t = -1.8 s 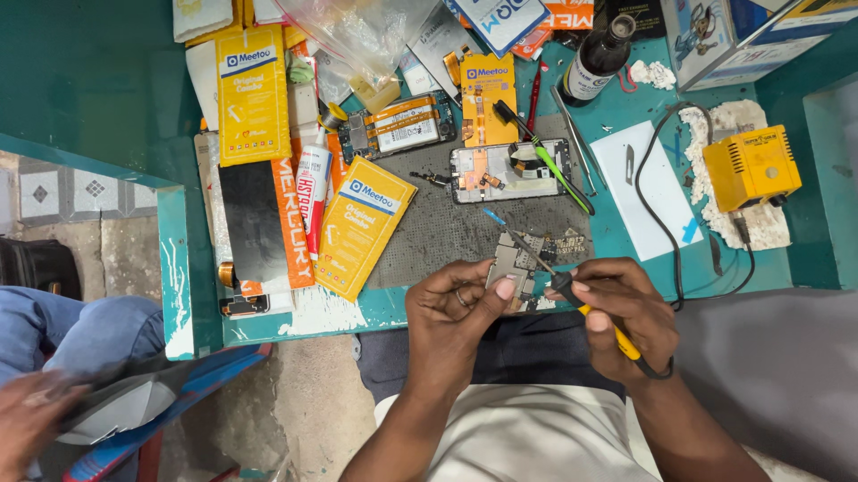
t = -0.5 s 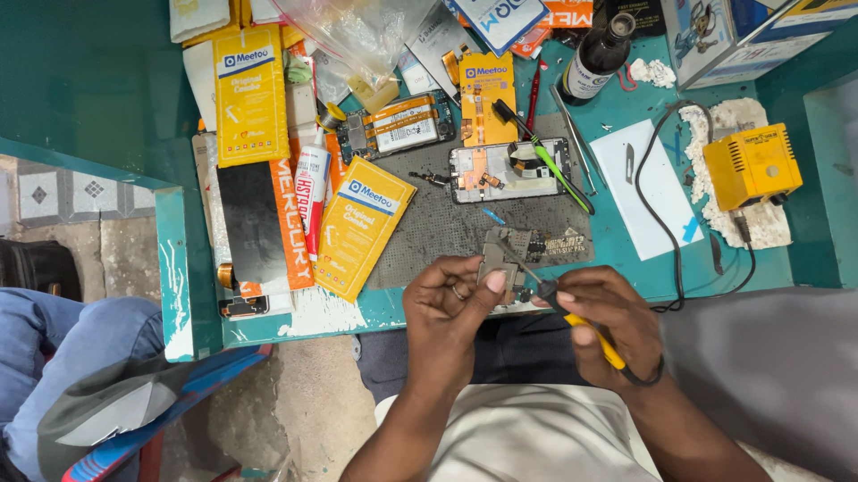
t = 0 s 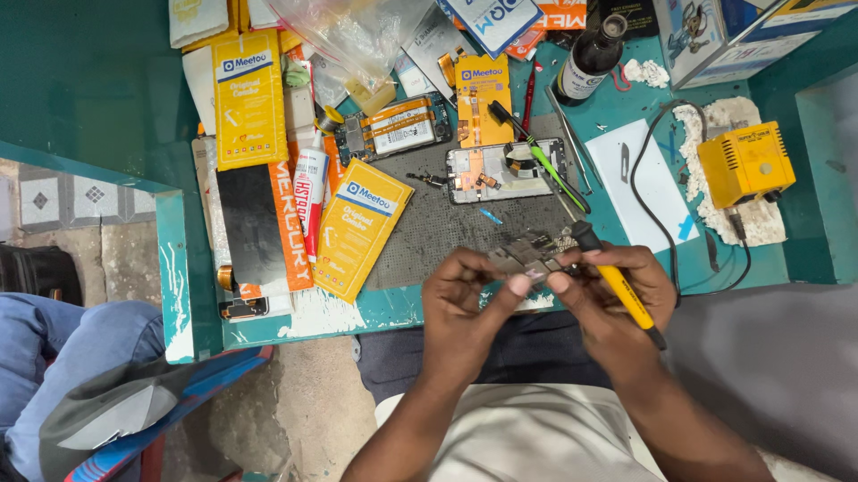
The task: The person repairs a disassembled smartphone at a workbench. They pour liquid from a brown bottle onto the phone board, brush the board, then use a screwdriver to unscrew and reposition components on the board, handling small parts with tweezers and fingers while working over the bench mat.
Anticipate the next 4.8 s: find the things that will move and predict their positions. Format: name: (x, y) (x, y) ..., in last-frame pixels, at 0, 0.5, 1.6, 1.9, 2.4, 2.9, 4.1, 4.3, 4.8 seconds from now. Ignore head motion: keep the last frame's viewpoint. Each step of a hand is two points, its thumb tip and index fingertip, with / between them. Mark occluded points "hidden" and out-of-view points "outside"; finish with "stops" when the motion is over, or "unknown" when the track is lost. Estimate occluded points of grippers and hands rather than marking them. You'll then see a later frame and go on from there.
phone circuit board: (526, 257) (529, 265) (514, 258) (514, 257) (512, 258) (500, 241) (502, 247) (503, 246) (467, 260)
yellow-handled soldering iron: (606, 265) (609, 252) (587, 312) (590, 310) (586, 306) (586, 304) (590, 308) (584, 305) (623, 301)
left hand: (522, 283)/(501, 269) (520, 294)/(503, 265) (511, 291)/(495, 280) (509, 291)/(493, 281) (507, 290)/(491, 279) (497, 270)/(484, 263) (499, 279)/(488, 272) (499, 278)/(486, 269) (493, 267)/(481, 244)
right hand: (559, 281)/(589, 257) (571, 273)/(598, 244) (582, 314)/(585, 295) (585, 313)/(587, 293) (587, 307)/(587, 289) (587, 305)/(586, 289) (580, 313)/(584, 286) (573, 304)/(576, 286) (628, 314)/(625, 285)

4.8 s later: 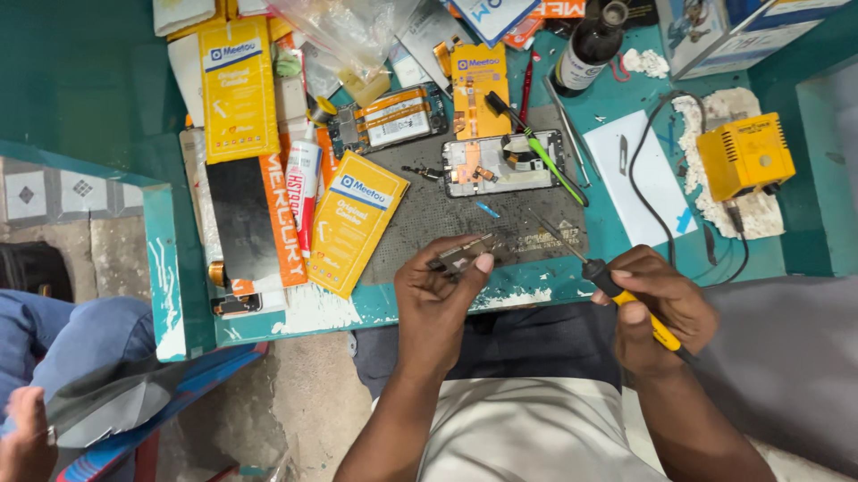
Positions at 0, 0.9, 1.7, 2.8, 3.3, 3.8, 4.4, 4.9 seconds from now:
phone circuit board: (464, 254) (484, 254) (492, 244) (505, 255) (506, 258) (470, 257) (477, 251) (496, 258)
yellow-handled soldering iron: (621, 295) (588, 306) (594, 309) (579, 308) (597, 297) (625, 299) (605, 303) (592, 307)
left hand: (490, 261)/(478, 237) (483, 274)/(476, 243) (485, 274)/(477, 243) (496, 283)/(493, 255) (497, 285)/(492, 256) (471, 267)/(468, 243) (484, 264)/(467, 227) (503, 280)/(481, 241)
right hand: (626, 307)/(623, 279) (576, 310)/(581, 288) (576, 311)/(585, 298) (572, 315)/(573, 295) (584, 300)/(586, 281) (622, 306)/(622, 280) (605, 310)/(605, 288) (584, 330)/(595, 295)

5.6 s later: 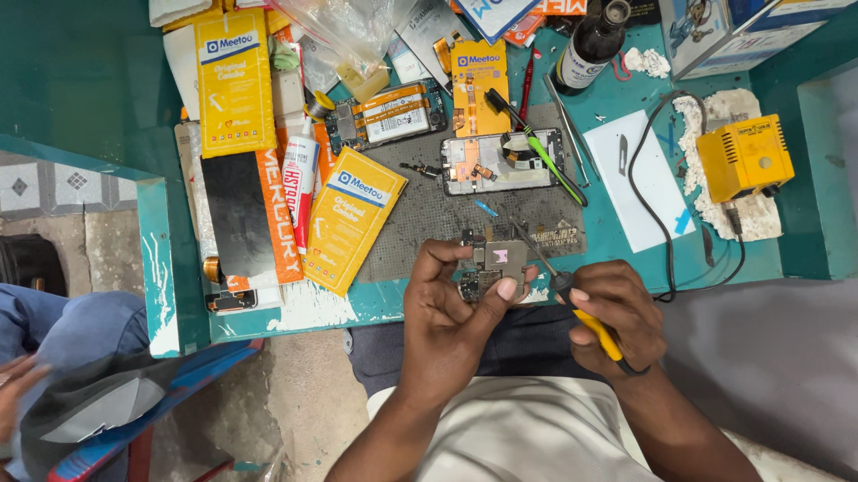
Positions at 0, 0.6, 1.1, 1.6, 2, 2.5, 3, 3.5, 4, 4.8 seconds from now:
phone circuit board: (495, 264) (497, 263) (492, 265) (495, 266) (505, 276) (526, 286) (517, 268) (504, 274) stops
yellow-handled soldering iron: (579, 307) (578, 302) (575, 302) (575, 302) (635, 283) (614, 238) (600, 246) (596, 325) (596, 322) (596, 315)
left hand: (506, 283)/(475, 254) (507, 291)/(478, 261) (504, 292)/(474, 264) (507, 293)/(476, 261) (509, 295)/(489, 265) (524, 307)/(517, 272) (501, 284)/(492, 266) (489, 277)/(472, 274) (488, 283)/(472, 281) (488, 286)/(477, 276)
right hand: (566, 330)/(577, 291) (575, 314)/(578, 284) (573, 309)/(576, 285) (574, 311)/(576, 289) (633, 314)/(629, 270) (570, 270)/(602, 224) (563, 280)/(585, 234) (608, 347)/(598, 299) (622, 336)/(595, 298) (622, 324)/(593, 291)

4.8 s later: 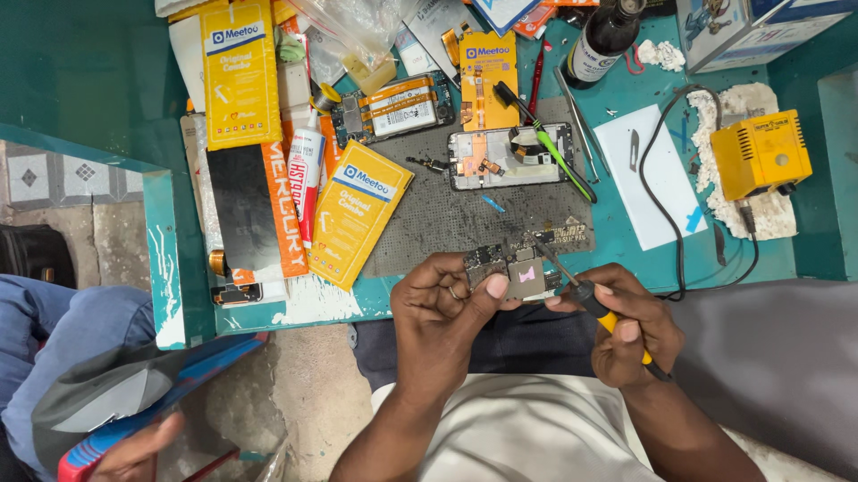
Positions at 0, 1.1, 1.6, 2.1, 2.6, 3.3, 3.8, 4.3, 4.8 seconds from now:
phone circuit board: (511, 269) (523, 254) (523, 260) (517, 264) (519, 265) (517, 264) (516, 259) (526, 261) (528, 264)
yellow-handled soldering iron: (603, 313) (631, 291) (610, 333) (595, 326) (598, 328) (597, 324) (604, 330) (630, 331) (626, 325)
left hand: (494, 282)/(483, 272) (512, 277)/(498, 242) (508, 278)/(496, 241) (499, 283)/(486, 247) (502, 285)/(488, 250) (500, 287)/(488, 250) (499, 274)/(489, 245) (512, 272)/(489, 224) (511, 279)/(489, 227)
right hand: (630, 322)/(601, 289) (623, 321)/(619, 279) (618, 352)/(603, 311) (600, 338)/(591, 307) (599, 333)/(595, 303) (597, 332)/(591, 302) (615, 350)/(605, 314) (653, 352)/(631, 311) (639, 338)/(620, 305)

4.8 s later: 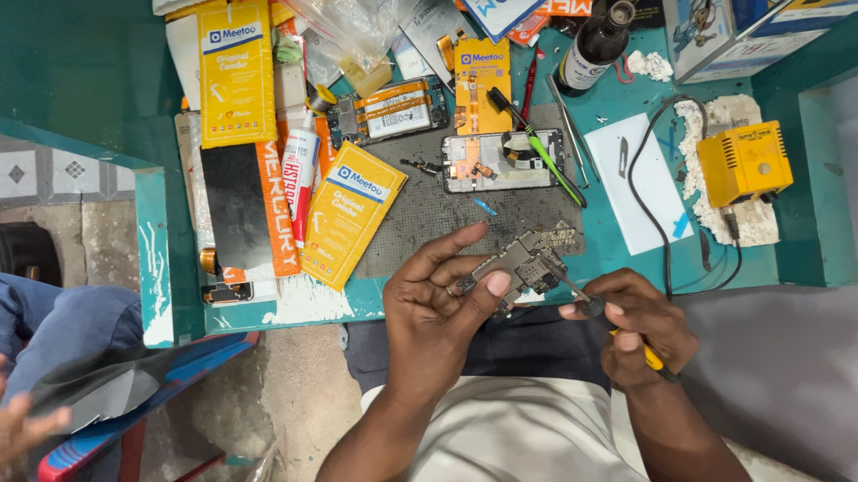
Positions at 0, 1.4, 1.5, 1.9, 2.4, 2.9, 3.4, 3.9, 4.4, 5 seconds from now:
phone circuit board: (519, 266) (515, 264) (512, 266) (520, 277) (522, 283) (522, 285) (517, 285) (517, 288) (516, 288) (512, 271)
yellow-handled soldering iron: (614, 328) (645, 315) (638, 317) (625, 314) (625, 307) (627, 307) (636, 302) (634, 301) (634, 300) (670, 251)
left hand: (502, 281)/(481, 229) (490, 250)/(487, 211) (489, 253)/(487, 213) (498, 264)/(503, 229) (499, 270)/(509, 242) (501, 272)/(509, 245) (496, 269)/(506, 244) (497, 271)/(507, 247) (497, 271)/(507, 247) (492, 282)/(477, 229)
right hand: (627, 341)/(608, 309) (645, 323)/(629, 302) (639, 326)/(626, 304) (620, 319)/(607, 301) (621, 302)/(601, 295) (626, 300)/(606, 293) (638, 301)/(619, 289) (639, 299)/(619, 287) (640, 297)/(620, 284) (711, 268)/(660, 238)

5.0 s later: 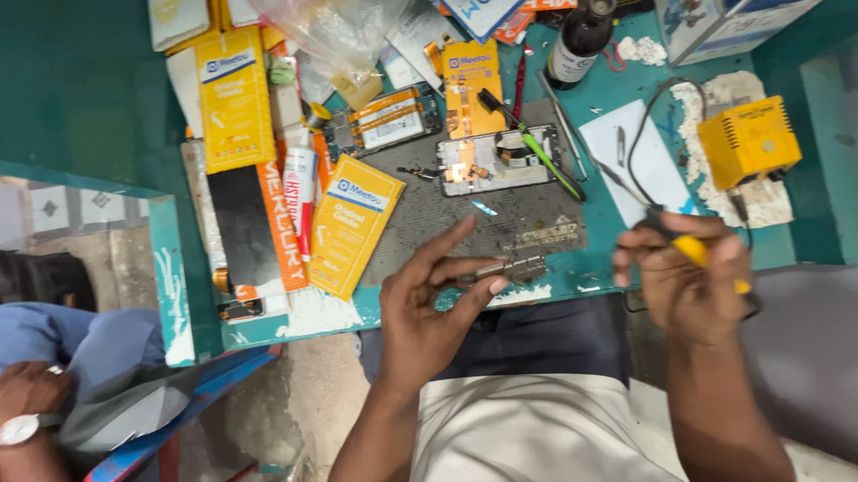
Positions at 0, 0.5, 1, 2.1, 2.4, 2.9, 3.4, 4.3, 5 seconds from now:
phone circuit board: (512, 270) (532, 265) (497, 245) (473, 228) stops
yellow-handled soldering iron: (678, 238) (616, 251) (637, 241) (419, 282) (442, 294) (429, 297) (453, 278) (459, 291) (445, 283)
small translucent yellow container: (357, 86) (357, 86) (357, 86) (357, 86) (357, 86) (357, 86) (357, 86) (427, 119) (490, 163)
clear plastic bag: (335, 27) (335, 27) (335, 27) (335, 27) (335, 27) (335, 27) (335, 27) (361, 45) (379, 41)
small scalpel blade: (621, 145) (621, 145) (621, 145) (621, 145) (621, 145) (634, 139) (521, 88) hidden hidden
left hand: (495, 282)/(477, 231) (530, 313)/(531, 299) (482, 281)/(480, 274) (436, 295)/(450, 292) (456, 307)/(466, 301) (448, 308)/(456, 303) (472, 286)/(478, 284) (476, 296)/(481, 295) (462, 289)/(469, 285)
right hand: (722, 253)/(667, 225) (568, 275)/(592, 225) (622, 254)/(621, 213) (526, 428)/(512, 392) (611, 148)/(624, 140) (611, 139)/(632, 129) (558, 92)/(587, 68) (427, 135)/(436, 55) (500, 185)/(510, 103)

